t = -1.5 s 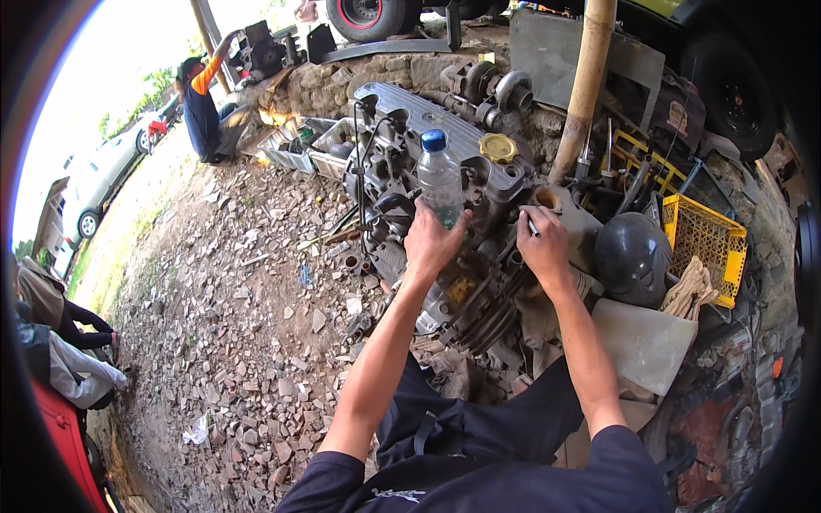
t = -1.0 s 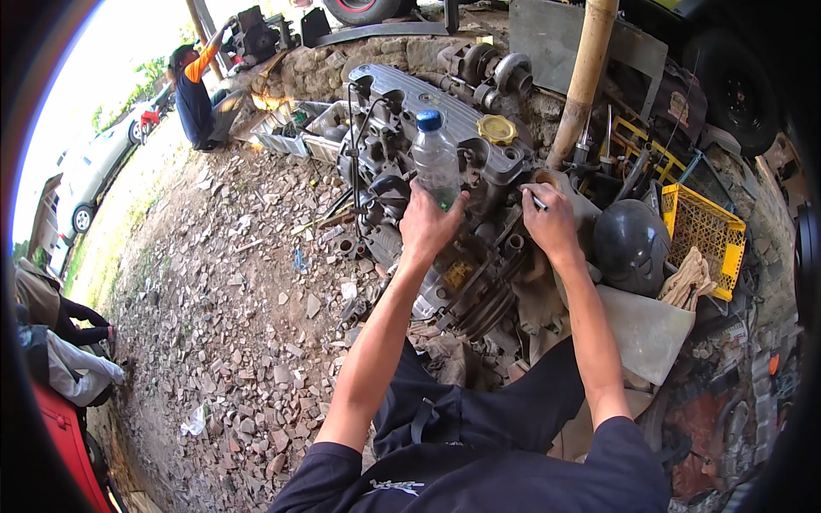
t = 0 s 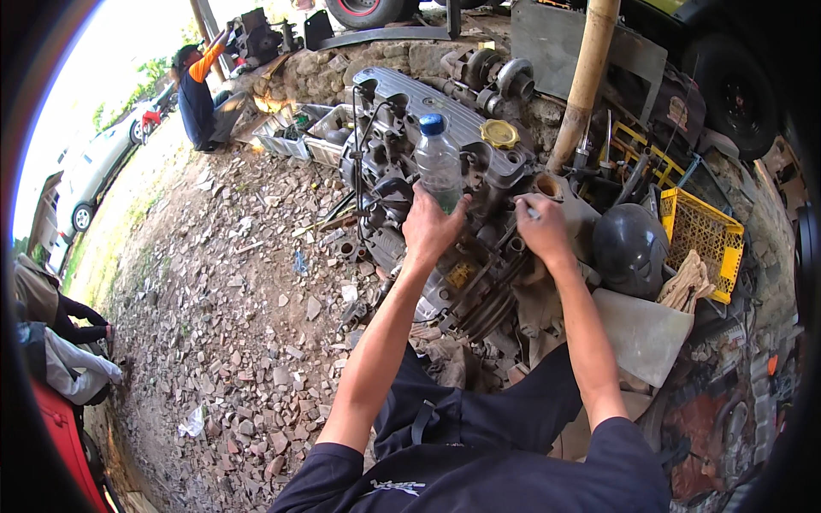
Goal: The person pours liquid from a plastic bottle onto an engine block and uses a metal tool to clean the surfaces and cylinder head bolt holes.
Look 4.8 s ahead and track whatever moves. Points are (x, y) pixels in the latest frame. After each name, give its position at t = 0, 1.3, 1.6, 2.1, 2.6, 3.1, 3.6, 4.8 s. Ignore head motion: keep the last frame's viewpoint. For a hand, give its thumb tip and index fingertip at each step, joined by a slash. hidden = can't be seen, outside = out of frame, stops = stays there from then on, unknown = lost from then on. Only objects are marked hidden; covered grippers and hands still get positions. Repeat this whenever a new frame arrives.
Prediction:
small brush with thin silver handle: (529, 209) (528, 216) (525, 223) (542, 203) (525, 216) (521, 220) (512, 240) (513, 242)
right hand: (526, 196)/(525, 194) (519, 209)/(518, 202) (518, 209)/(519, 201) (535, 195)/(537, 184) (517, 208)/(518, 199) (516, 209)/(519, 199) (507, 235)/(510, 222) (508, 235)/(508, 221)

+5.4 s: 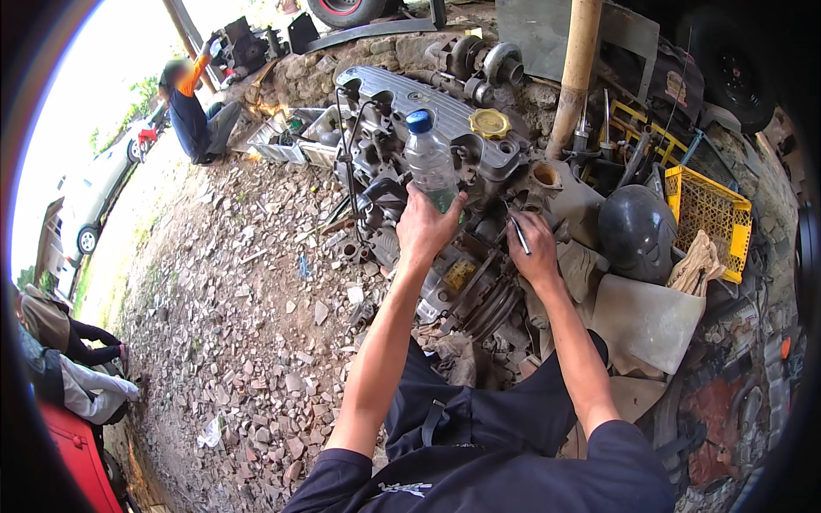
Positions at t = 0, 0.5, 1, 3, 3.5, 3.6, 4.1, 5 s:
small brush with thin silver handle: (518, 231) (520, 231) (517, 234) (523, 208) (533, 205) (533, 204) (524, 205) (533, 211)
right hand: (511, 226)/(512, 210) (513, 225)/(513, 209) (511, 225)/(511, 211) (518, 191)/(518, 188) (518, 191)/(518, 189) (517, 190)/(517, 188) (512, 192)/(514, 186) (522, 192)/(521, 190)

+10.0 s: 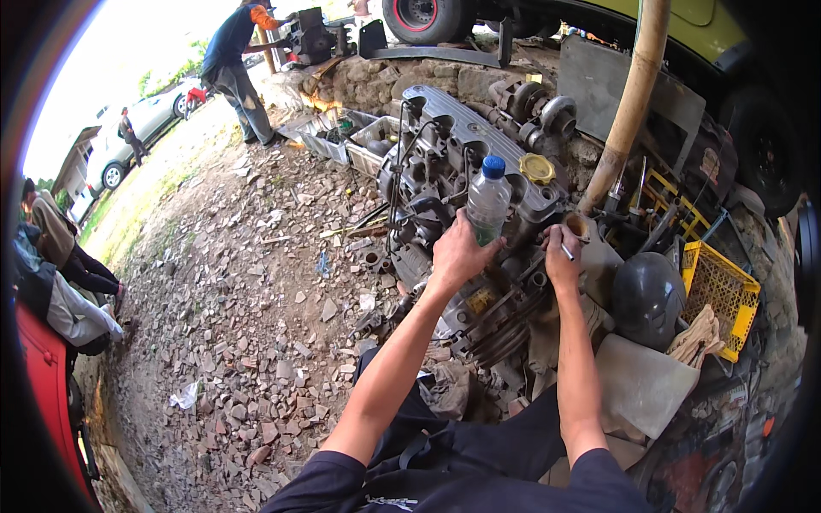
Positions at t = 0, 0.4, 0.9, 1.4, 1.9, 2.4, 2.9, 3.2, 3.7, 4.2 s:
small brush with thin silver handle: (564, 249) (562, 246) (561, 245) (553, 286) (544, 272) (547, 258) (545, 254) (543, 255) (539, 251) (528, 256)
right hand: (550, 226)/(543, 236) (545, 231)/(535, 241) (549, 228)/(539, 239) (545, 267)/(550, 263) (536, 264)/(540, 257) (536, 254)/(540, 255) (530, 252)/(536, 256) stops

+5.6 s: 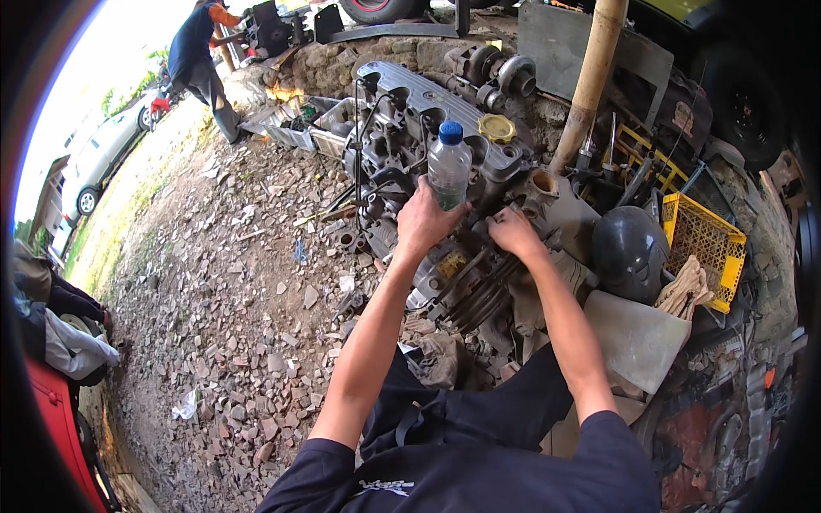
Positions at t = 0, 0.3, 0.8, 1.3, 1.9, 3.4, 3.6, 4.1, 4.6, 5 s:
clear plastic bottle with blue cap: (448, 169) (446, 171) (441, 171) (449, 170) (453, 169) (446, 173) (447, 175) (439, 170) (450, 146) (572, 249)
small brush with thin silver handle: (498, 221) (504, 214) (497, 214) (506, 215) hidden (533, 254) (552, 249) (568, 284) (579, 270) (588, 303)
left hand: (467, 208)/(425, 184) (467, 209)/(425, 185) (468, 210)/(423, 182) (466, 210)/(417, 180) (468, 210)/(426, 183) (466, 211)/(425, 183) (463, 213)/(425, 187) (464, 205)/(417, 179) (488, 186)/(451, 161) (563, 279)/(542, 255)
right hand: (487, 219)/(498, 221) (491, 213)/(501, 222) (493, 211)/(500, 216) (493, 211)/(500, 224) (492, 214)/(497, 221) (532, 227)/(535, 221) (535, 228)/(537, 224) (554, 258)/(550, 258) (568, 247)/(561, 233) (560, 293)/(567, 264)

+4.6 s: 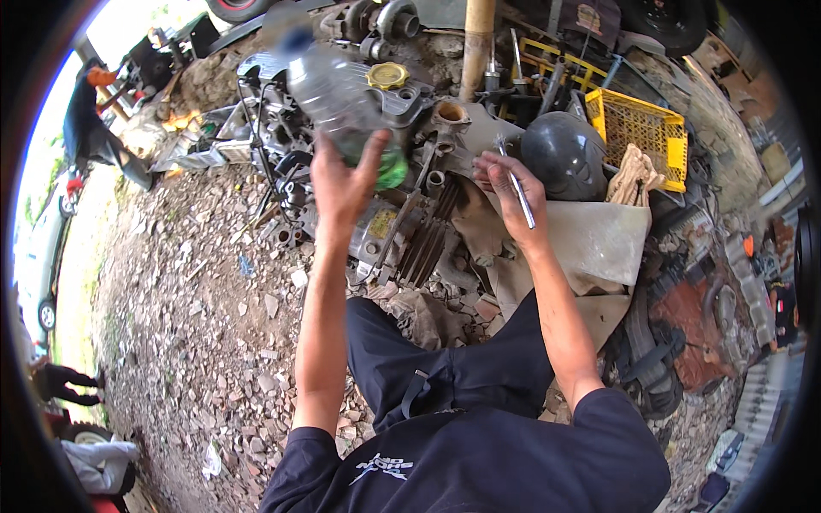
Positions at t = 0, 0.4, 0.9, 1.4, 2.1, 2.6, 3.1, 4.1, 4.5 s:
clear plastic bottle with blue cap: (343, 109) (503, 170) (495, 218) (487, 207) (485, 211) (460, 215) (349, 185) (365, 153) (348, 156)
small brush with thin silver handle: (517, 189) (536, 218) (528, 227) (528, 224) (526, 220) (493, 235) (497, 187) (459, 180) (477, 167)
left hand: (392, 135)/(350, 123) (502, 203)/(474, 185) (436, 194)/(412, 175) (439, 204)/(424, 187) (423, 211)/(427, 190) (441, 187)/(419, 178) (338, 153)/(305, 149) (376, 141)/(340, 135) (361, 142)/(311, 141)
right hand: (497, 169)/(486, 157) (504, 217)/(502, 186) (494, 226)/(495, 227) (495, 196)/(479, 213) (497, 194)/(472, 208) (455, 231)/(459, 217) (500, 169)/(482, 180) (455, 166)/(453, 160) (459, 158)/(458, 152)

